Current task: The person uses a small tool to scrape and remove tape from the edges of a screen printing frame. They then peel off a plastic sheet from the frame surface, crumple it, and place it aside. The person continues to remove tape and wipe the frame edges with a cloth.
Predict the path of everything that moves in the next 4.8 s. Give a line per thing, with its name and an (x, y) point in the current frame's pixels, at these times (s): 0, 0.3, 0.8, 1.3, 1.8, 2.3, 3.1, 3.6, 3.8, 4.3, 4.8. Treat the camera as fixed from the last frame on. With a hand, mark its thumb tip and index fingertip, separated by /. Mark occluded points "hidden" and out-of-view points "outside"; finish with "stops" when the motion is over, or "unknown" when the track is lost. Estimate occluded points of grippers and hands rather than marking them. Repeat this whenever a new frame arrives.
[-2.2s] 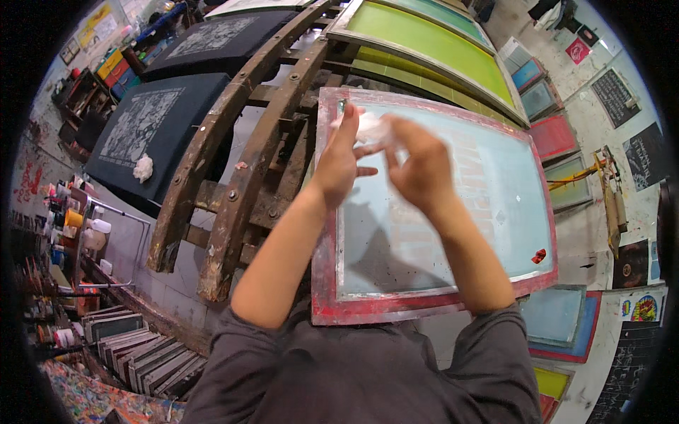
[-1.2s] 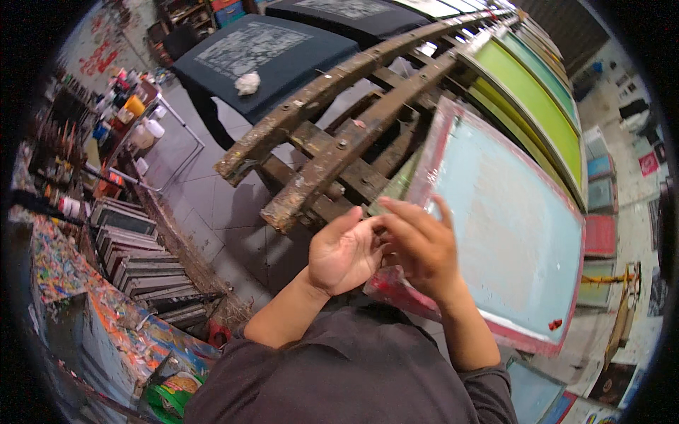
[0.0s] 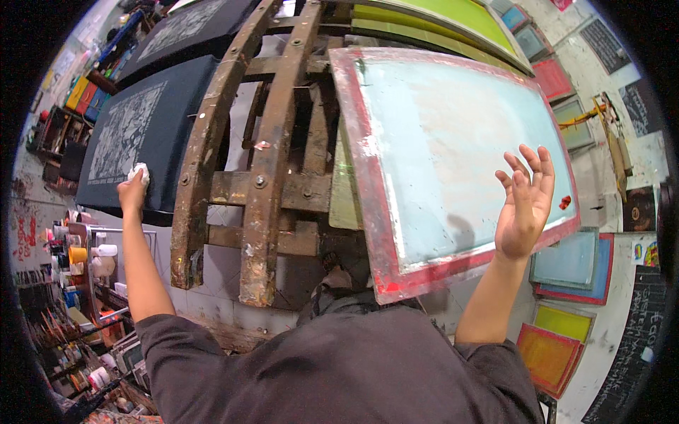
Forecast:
left hand: (141, 168)/(140, 182) (139, 146)/(118, 150) (360, 178)/(350, 140) (368, 198)/(367, 156) (377, 245)/(380, 193) (385, 249)/(374, 192) (546, 286)/(553, 273) (573, 242)/(573, 232) (573, 237)/(571, 226) (550, 296)/(544, 298) (519, 357)/(512, 360)
right hand: (519, 172)/(539, 146) (558, 203)/(574, 186) (540, 223)/(555, 209) (545, 227)/(558, 214) (545, 228)/(557, 215) (558, 268)/(568, 263) (573, 314)/(572, 314) (597, 274)/(596, 274) (599, 236)/(597, 235) (556, 178)/(555, 170) (522, 205)/(520, 193)

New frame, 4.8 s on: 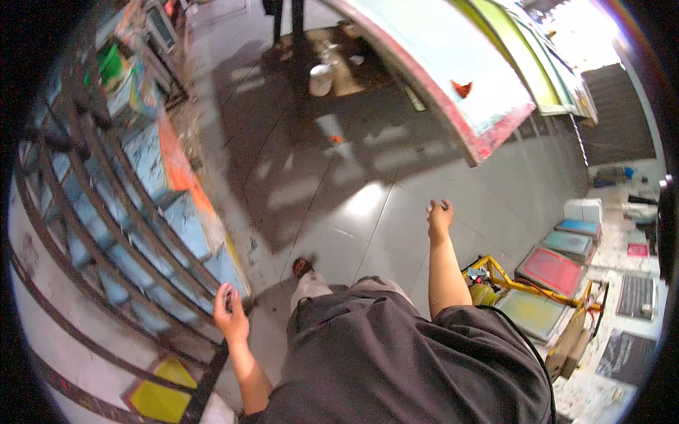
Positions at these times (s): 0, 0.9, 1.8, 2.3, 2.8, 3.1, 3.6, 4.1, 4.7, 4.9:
small red cloth: (462, 89) (464, 88) (447, 70) (449, 101) (351, 11) (397, 41) (428, 87) (367, 16) (348, 9) (409, 60)
left hand: (234, 292)/(226, 282) (274, 195)/(263, 184) (247, 20)/(250, 16) outside outside outside outside outside outside outside
right hand: (432, 201)/(442, 199) (471, 85)/(468, 84) (455, 76)/(458, 73) (446, 103)/(450, 101) (348, 16)/(349, 10) (394, 42)/(396, 43) (427, 86)/(428, 89) (363, 21)/(363, 20) (343, 16)/(345, 13) (407, 63)/(405, 64)

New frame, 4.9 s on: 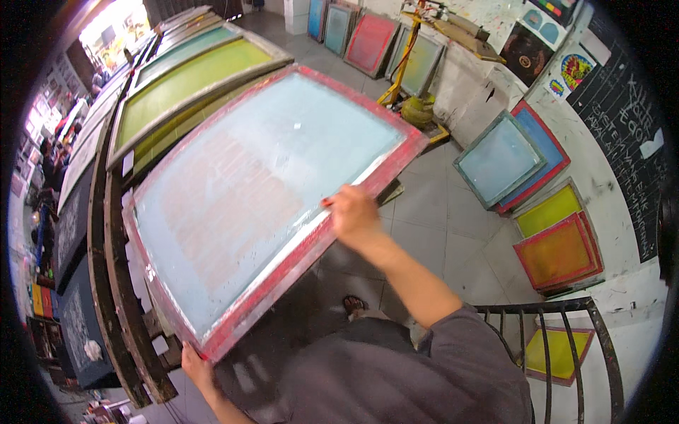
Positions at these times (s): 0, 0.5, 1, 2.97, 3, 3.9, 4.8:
small red cloth: (327, 202) (372, 163) (302, 218) hidden hidden hidden hidden
left hand: (186, 342)/(193, 341) (183, 346)/(196, 333) (185, 343)/(197, 331) (199, 339)/(210, 326) (199, 339)/(210, 326) (192, 335)/(205, 321) (188, 345)/(209, 320)
right hand: (334, 205)/(332, 207) (378, 165)/(376, 166) (312, 213)/(302, 212) (231, 312)/(229, 316) (232, 313)/(230, 317) (203, 271)/(200, 273) (238, 352)/(226, 353)

